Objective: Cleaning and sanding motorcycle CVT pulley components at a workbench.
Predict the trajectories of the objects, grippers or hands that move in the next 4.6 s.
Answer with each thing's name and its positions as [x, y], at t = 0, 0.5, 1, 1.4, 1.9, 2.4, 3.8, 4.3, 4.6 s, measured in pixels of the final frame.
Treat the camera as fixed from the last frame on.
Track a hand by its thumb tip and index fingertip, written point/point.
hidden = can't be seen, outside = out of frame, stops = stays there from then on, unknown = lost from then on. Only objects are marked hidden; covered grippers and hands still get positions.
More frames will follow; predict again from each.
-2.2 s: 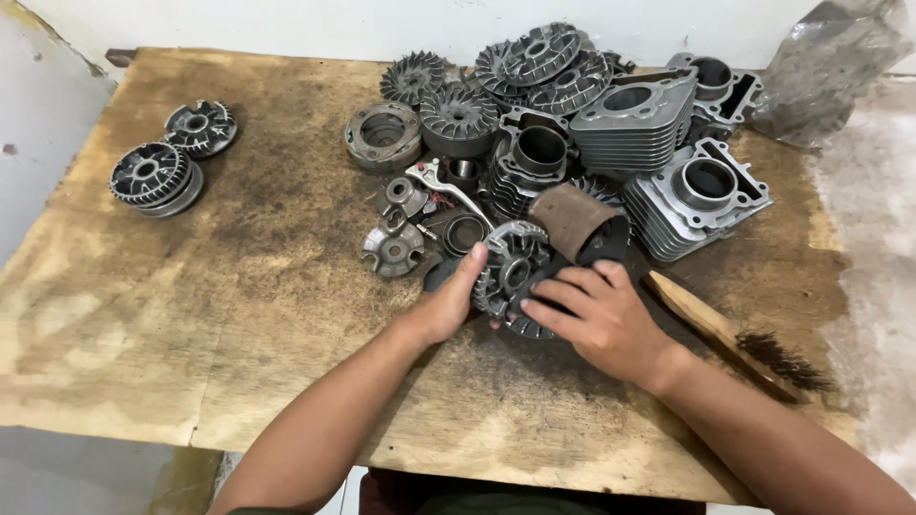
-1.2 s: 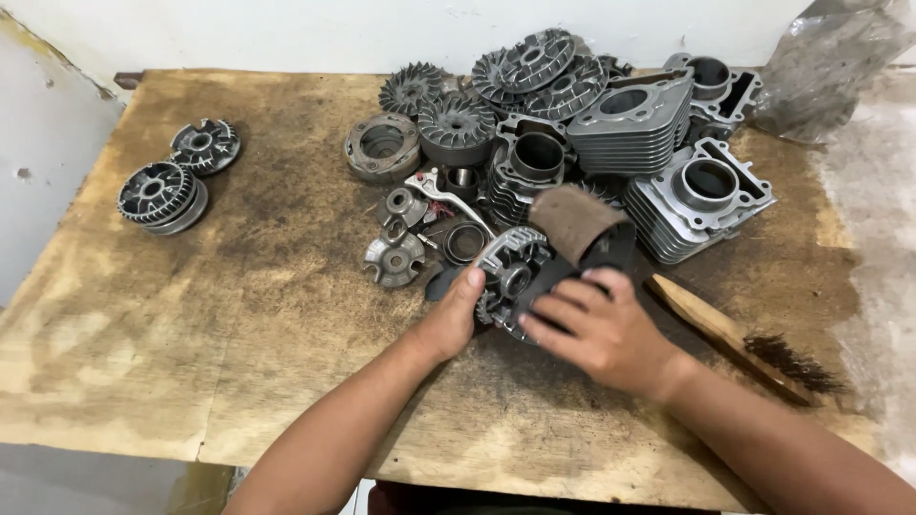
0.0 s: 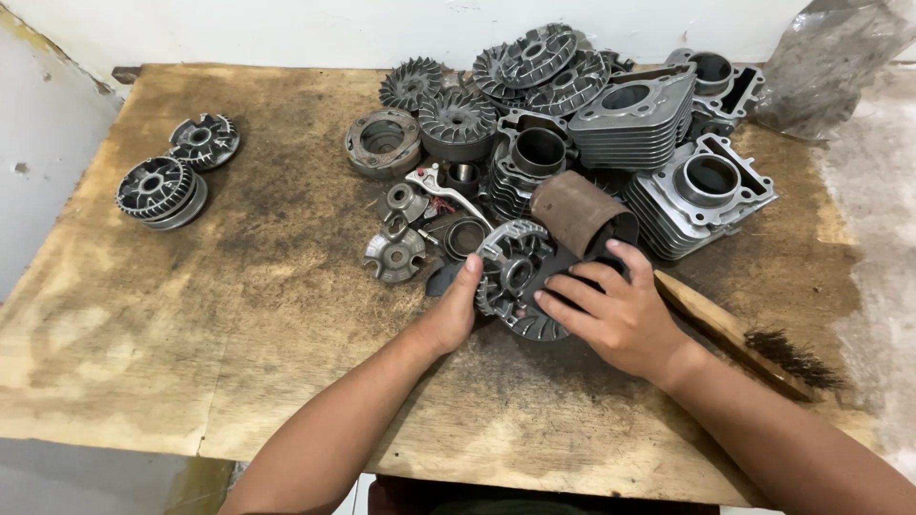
ribbed metal CVT variator pulley: [515, 269] [502, 264] [519, 279] [520, 281] [526, 286] [526, 288] [522, 292] [533, 293] [548, 307]
curled brown and black sandpaper strip: [581, 230] [653, 217] [622, 240] [633, 241] [634, 245] [637, 246] [647, 232] [656, 222] [646, 239]
left hand: [481, 256]/[528, 251] [443, 230]/[513, 214] [475, 259]/[521, 248] [478, 260]/[527, 250] [502, 286]/[536, 247] [499, 289]/[542, 252] [491, 257]/[536, 251] [513, 290]/[555, 247] [535, 321]/[571, 262]
right hand: [556, 305]/[545, 298] [601, 270]/[579, 259] [577, 298]/[554, 279] [580, 283]/[560, 263] [595, 302]/[553, 284] [580, 296]/[563, 275] [588, 303]/[555, 286] [618, 272]/[586, 262] [597, 309]/[566, 291]

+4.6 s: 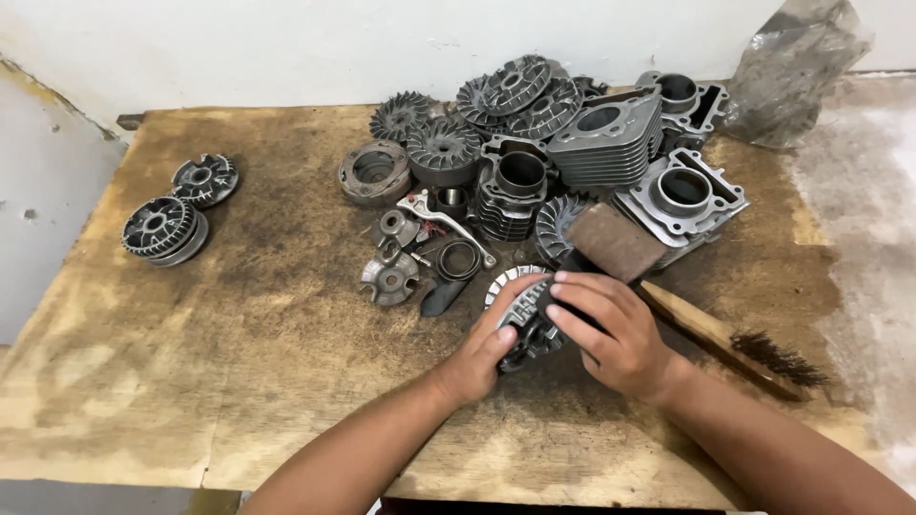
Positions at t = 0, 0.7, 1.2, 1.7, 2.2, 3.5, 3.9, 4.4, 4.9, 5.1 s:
left hand: [514, 334]/[547, 276] [526, 347]/[542, 288] [532, 357]/[545, 289] [518, 339]/[544, 284] [533, 350]/[547, 282] [533, 360]/[547, 282] [534, 357]/[546, 288] [532, 356]/[547, 284] stops
right hand: [572, 320]/[542, 304] [576, 299]/[548, 289] [579, 311]/[549, 302] [582, 302]/[555, 283] [578, 311]/[551, 294] [573, 315]/[544, 297] [578, 310]/[552, 292] [579, 310]/[553, 292] [576, 308]/[553, 288] [576, 315]/[548, 296]

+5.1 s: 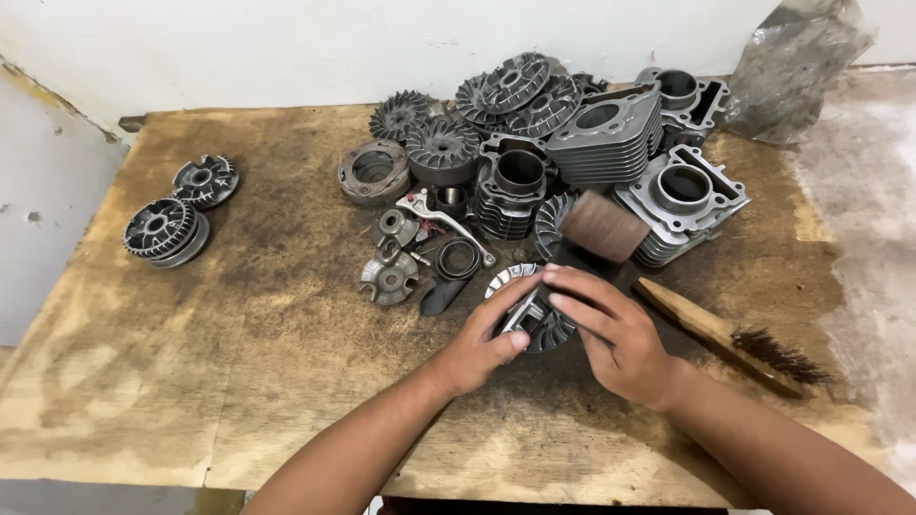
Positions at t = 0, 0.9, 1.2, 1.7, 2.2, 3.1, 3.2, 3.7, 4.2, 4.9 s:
ribbed metal CVT variator pulley: [524, 312] [511, 291] [506, 234] [495, 261] [497, 263] [500, 269] [501, 267] [498, 270] [497, 269] [503, 247]
curled brown and black sandpaper strip: [598, 239] [589, 227] [585, 172] [568, 209] [577, 209] [581, 216] [590, 208] [583, 207] [589, 210] [612, 196]
left hand: [531, 346]/[547, 280] [513, 327]/[533, 254] [500, 252]/[518, 204] [502, 283]/[515, 225] [505, 288]/[521, 228] [507, 294]/[524, 231] [509, 293]/[526, 229] [505, 292]/[520, 229] [503, 293]/[520, 231] [458, 219]/[510, 214]
right hand: [574, 311]/[545, 292] [567, 273]/[537, 253] [553, 224]/[523, 205] [538, 269]/[508, 263] [548, 256]/[511, 251] [534, 272]/[510, 266] [546, 262]/[518, 253] [535, 270]/[507, 266] [535, 271]/[509, 267] [557, 241]/[542, 221]

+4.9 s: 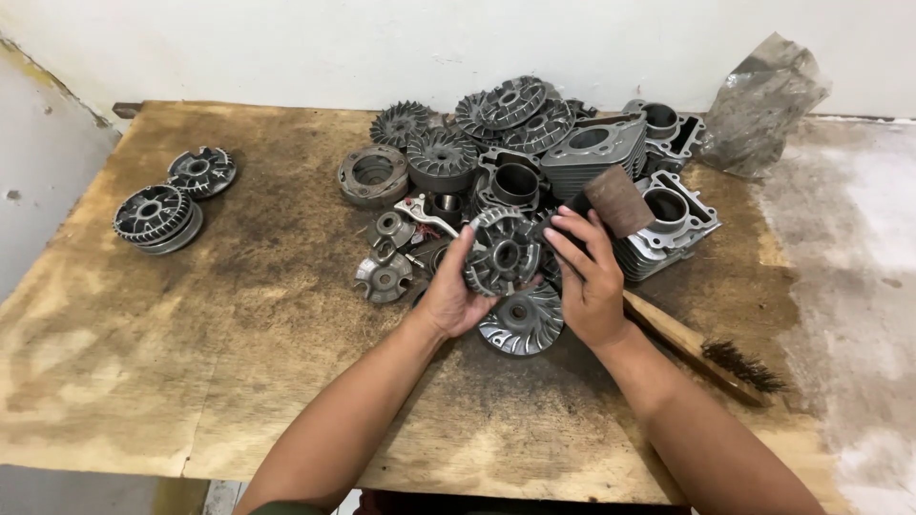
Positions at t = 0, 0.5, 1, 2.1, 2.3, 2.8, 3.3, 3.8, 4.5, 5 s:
ribbed metal CVT variator pulley: [502, 252] [518, 267] [503, 268] [502, 262] [501, 263] [502, 262] [503, 269] stops
curled brown and black sandpaper strip: [610, 207] [599, 210] [589, 217] [582, 240] [582, 227] [582, 233] [579, 222] [584, 219] [577, 232] [575, 238]
left hand: [462, 221]/[510, 221] [534, 302]/[534, 236] [522, 301]/[528, 238] [512, 295]/[520, 231] stops
right hand: [556, 247]/[544, 228] [548, 257]/[535, 240] [531, 282]/[505, 278] [535, 283]/[504, 278] [530, 295]/[502, 288] [536, 286]/[509, 278] [538, 284]/[507, 274] [548, 267]/[520, 259] [528, 292]/[497, 284] [526, 291]/[498, 279]

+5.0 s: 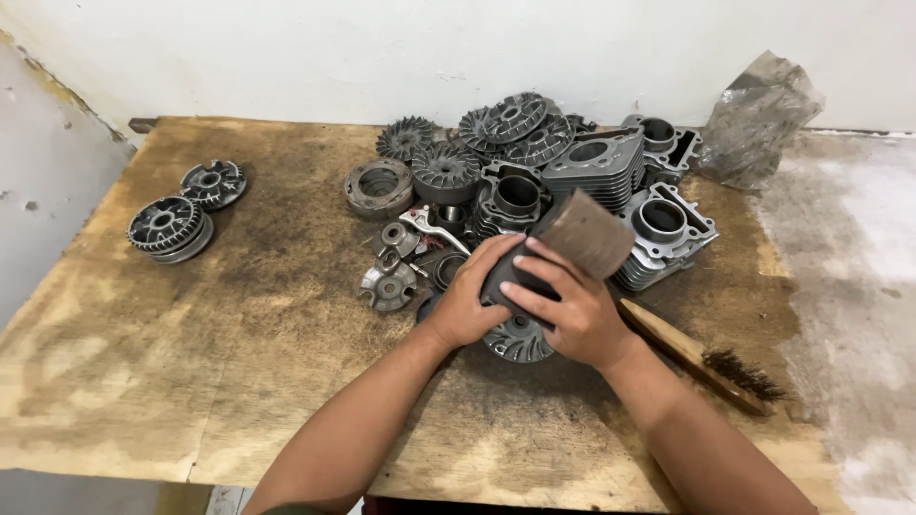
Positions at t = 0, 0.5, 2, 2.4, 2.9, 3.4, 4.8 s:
curled brown and black sandpaper strip: [575, 246] [553, 265] [620, 218] [610, 219] [592, 233] [610, 224] [575, 243]
left hand: [517, 306]/[521, 243] [523, 301]/[521, 243] [511, 278]/[516, 233] [490, 241]/[518, 239] [509, 262]/[526, 252] [530, 307]/[530, 237] [519, 301]/[522, 233]
right hand: [529, 298]/[501, 285] [511, 324]/[488, 308] [569, 260]/[554, 235] [559, 260]/[547, 234] [542, 266]/[535, 235] [548, 269]/[529, 255] [524, 302]/[501, 286]

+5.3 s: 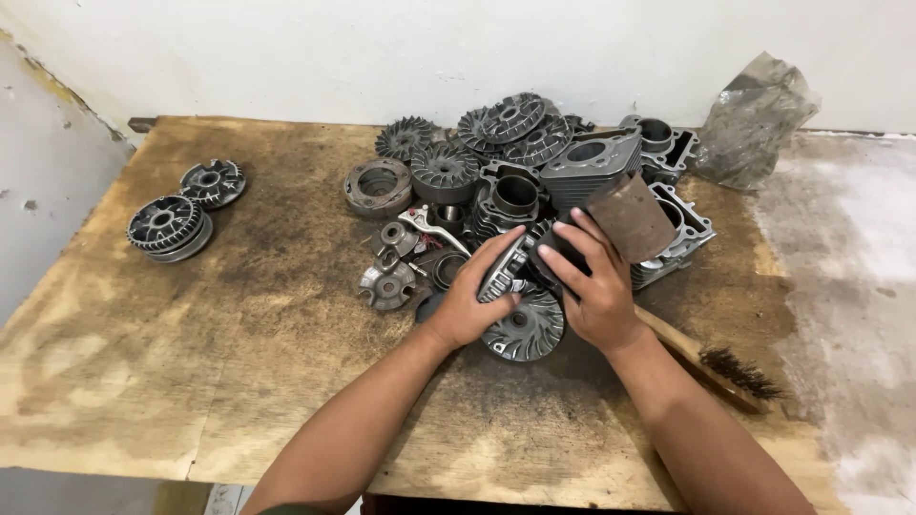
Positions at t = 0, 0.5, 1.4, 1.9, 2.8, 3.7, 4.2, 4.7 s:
curled brown and black sandpaper strip: [618, 226] [610, 227] [590, 235] [589, 236] [607, 217] [584, 230] stops
left hand: [519, 303]/[524, 232] [523, 304]/[526, 235] [520, 304]/[523, 239] [520, 304]/[523, 237] [462, 229]/[519, 233] [522, 302]/[526, 243] stops
right hand: [557, 264]/[535, 249] [551, 266]/[531, 247] [546, 281]/[514, 276] [545, 280]/[516, 269] [558, 255]/[538, 240] [547, 274]/[522, 267] [542, 277]/[515, 268] [532, 290]/[504, 283]

